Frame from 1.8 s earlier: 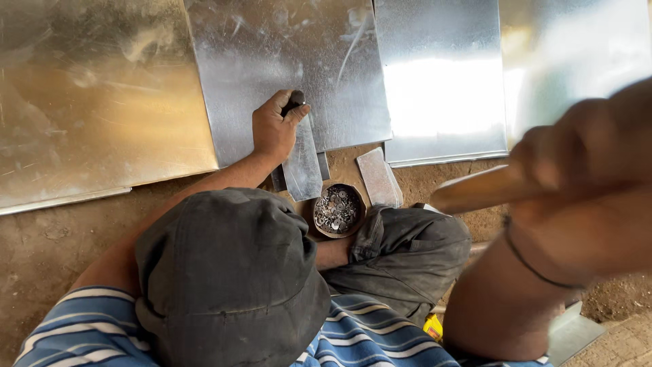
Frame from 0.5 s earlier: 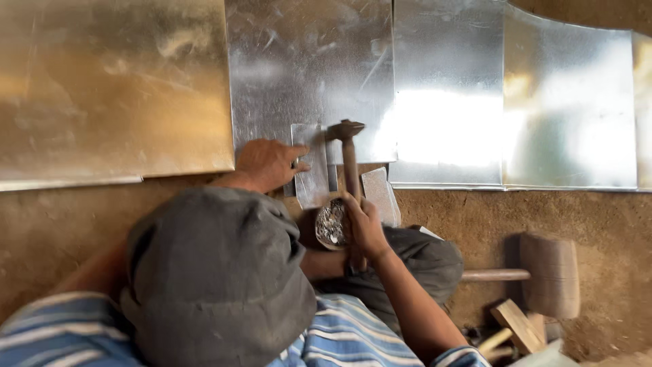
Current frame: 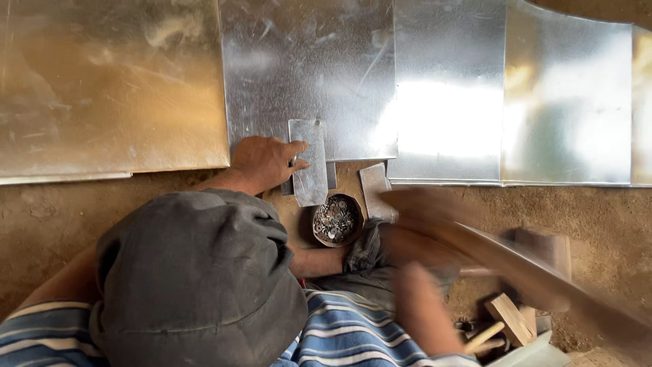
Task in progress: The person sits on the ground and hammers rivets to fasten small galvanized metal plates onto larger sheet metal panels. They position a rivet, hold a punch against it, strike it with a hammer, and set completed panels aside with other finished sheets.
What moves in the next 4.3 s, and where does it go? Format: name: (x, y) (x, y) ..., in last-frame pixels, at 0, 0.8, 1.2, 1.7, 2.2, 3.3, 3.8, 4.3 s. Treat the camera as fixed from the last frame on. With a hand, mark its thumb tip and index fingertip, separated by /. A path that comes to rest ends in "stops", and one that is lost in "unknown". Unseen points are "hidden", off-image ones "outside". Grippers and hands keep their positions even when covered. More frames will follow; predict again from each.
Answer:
steel hammer with wooden handle: (525, 270) (355, 164) (352, 166) (357, 136) (339, 163) (441, 163) (343, 159) (367, 223)
dark steel punch: hidden hidden hidden hidden (292, 157) (319, 108) (289, 80) (317, 106)
left hand: (307, 170)/(303, 147) (308, 169)/(306, 148) (307, 168)/(303, 146) (307, 168)/(303, 146) (307, 163)/(299, 142) (329, 119)/(329, 112) (303, 81)/(301, 86) (327, 117)/(309, 109)
right hand: (418, 211)/(410, 220) (362, 193)/(355, 207) (356, 183)/(345, 205) (360, 183)/(356, 191) (347, 186)/(344, 204) (399, 201)/(383, 206) (350, 184)/(347, 201) (364, 253)/(366, 259)

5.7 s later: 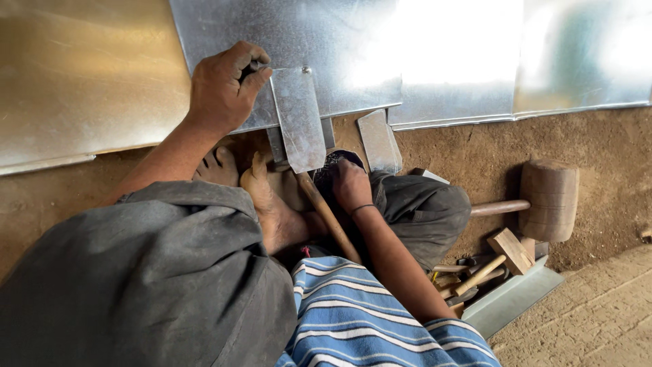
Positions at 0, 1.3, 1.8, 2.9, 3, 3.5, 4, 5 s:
steel hammer with wooden handle: (326, 214) (326, 214) (326, 214) (326, 214) (326, 214) (309, 194) (307, 214) (300, 96)
dark steel punch: (251, 68) (248, 76) (238, 75) hidden hidden hidden hidden hidden
small galvanized plate with tapered end: (298, 118) (298, 118) (298, 118) (315, 57) (310, 62) (282, 115) (289, 119) (289, 119)
large creased galvanized sheet panel: (183, 56) (183, 56) (183, 56) (0, 36) outside (132, 52) (144, 31) (144, 31)
left hand: (271, 70)/(262, 61) (269, 77)/(265, 72) (258, 80)/(254, 75) (229, 47)/(266, 28) (229, 49)/(262, 30) (242, 114)/(263, 100) (251, 115)/(270, 102) (256, 114)/(269, 105)
right hand: (328, 159)/(333, 160) (331, 168)/(332, 166) (325, 162)/(327, 163) (268, 68)/(271, 68) (256, 57)/(265, 65) (306, 202)/(310, 180) (319, 244)/(315, 212) (300, 127)/(300, 83)

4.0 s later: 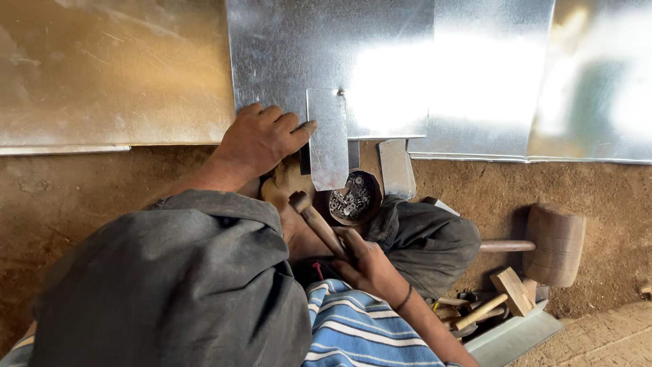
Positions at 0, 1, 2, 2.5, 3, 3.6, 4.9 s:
steel hammer with wooden handle: (326, 233) (340, 124) (386, 201) (411, 169) (366, 163) (473, 214) (359, 153)
dark steel punch: hidden hidden (279, 131) (315, 74) (318, 89) (274, 52) (283, 53)
left hand: (291, 135)/(309, 126) (295, 135)/(307, 128) (290, 150)/(290, 116) (328, 86)/(327, 71) (324, 97)/(323, 83) (289, 58)/(276, 49) (303, 63)/(293, 50)
right hand: (339, 265)/(338, 233) (340, 153)/(347, 114) (387, 219)/(400, 181) (410, 212)/(397, 199) (366, 187)/(361, 196) (379, 174)/(380, 174) (361, 177)/(360, 197)

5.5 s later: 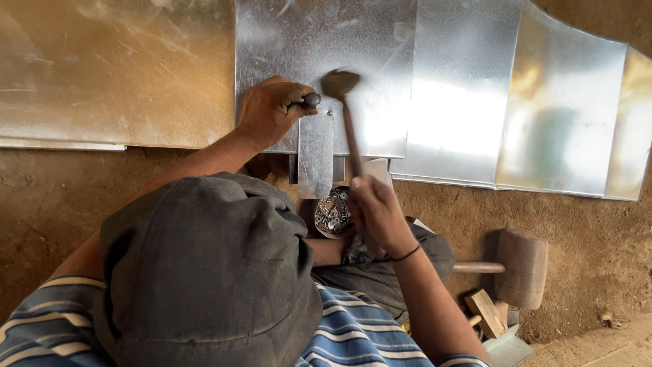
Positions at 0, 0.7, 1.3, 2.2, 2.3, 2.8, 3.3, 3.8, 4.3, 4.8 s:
steel hammer with wooden handle: (354, 148) (402, 173) (345, 145) (374, 215) (371, 211) (313, 208) stops
dark steel punch: (308, 100) (308, 104) (282, 70) (281, 199) (281, 192) hidden hidden hidden hidden hidden
small galvanized plate with tapered end: (315, 154) (315, 154) (315, 154) (315, 154) (315, 154) (315, 161) (314, 171) (324, 138) (328, 129) (333, 119)
left hand: (314, 110)/(312, 100) (314, 115)/(311, 104) (298, 77)/(289, 70) (288, 188)/(289, 163) (283, 195)/(289, 169) (292, 185)/(310, 130) (299, 183)/(310, 137) (314, 153)/(307, 130) (321, 107)/(318, 60) (424, 150)/(365, 133)
right hand: (360, 181)/(356, 193) (376, 195)/(362, 209) (349, 179)/(344, 196) (370, 244)/(376, 228) (362, 239)/(369, 218) (328, 213)/(322, 137) (332, 165)/(321, 144) (326, 138)/(322, 118) (341, 151)/(342, 142) (352, 175)/(351, 175)

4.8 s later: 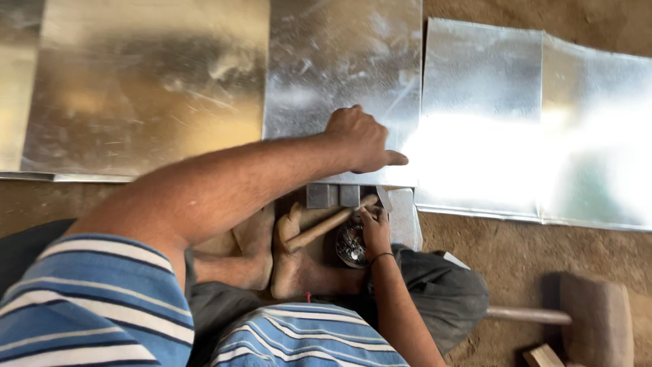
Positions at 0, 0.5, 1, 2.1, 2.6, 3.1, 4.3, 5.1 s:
steel hammer with wooden handle: (326, 225) (326, 225) (327, 219) (337, 171) (339, 171) (346, 180) (383, 241) (355, 159)
small galvanized plate with tapered end: (333, 151) (334, 140) (329, 131) (322, 133) stops
left hand: (405, 169)/(354, 158) (385, 110)/(358, 91) (373, 99)/(361, 79) (367, 99)/(360, 85) (368, 100)/(361, 88) (367, 97)/(360, 88) (299, 139)/(301, 101) (327, 138)/(320, 76)
right hand: (362, 202)/(363, 203) (353, 201)/(368, 199) (362, 195)/(366, 190) (352, 209)/(352, 222) (350, 212)/(347, 225) (356, 216)/(354, 231) (375, 270)/(377, 275) (363, 185)/(362, 196)

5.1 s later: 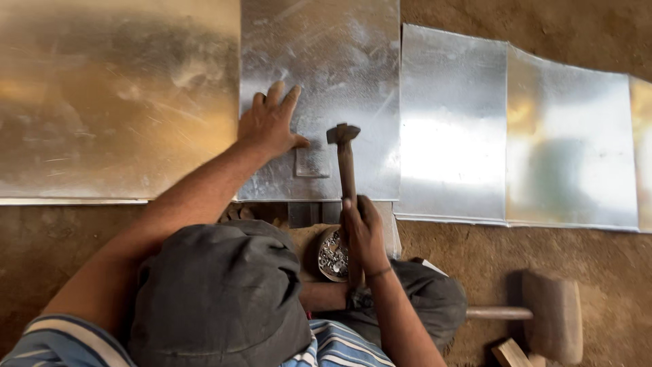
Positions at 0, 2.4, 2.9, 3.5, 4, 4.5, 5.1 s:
steel hammer with wooden handle: (348, 189) hidden hidden hidden hidden (351, 255) (351, 255)
dark steel punch: hidden hidden hidden hidden outside (151, 165) (335, 122)
large creased galvanized sheet panel: (194, 97) outside (93, 116) outside outside (106, 90) (106, 90)
tapered creased galvanized sheet panel: (509, 135) (509, 135) (509, 135) (509, 135) (509, 135) (509, 135) (570, 145)
left hand: (307, 150)/(299, 85) (88, 181)/(82, 178) (113, 198)/(122, 207) outside outside (94, 148)/(72, 139) (348, 143)/(345, 128)

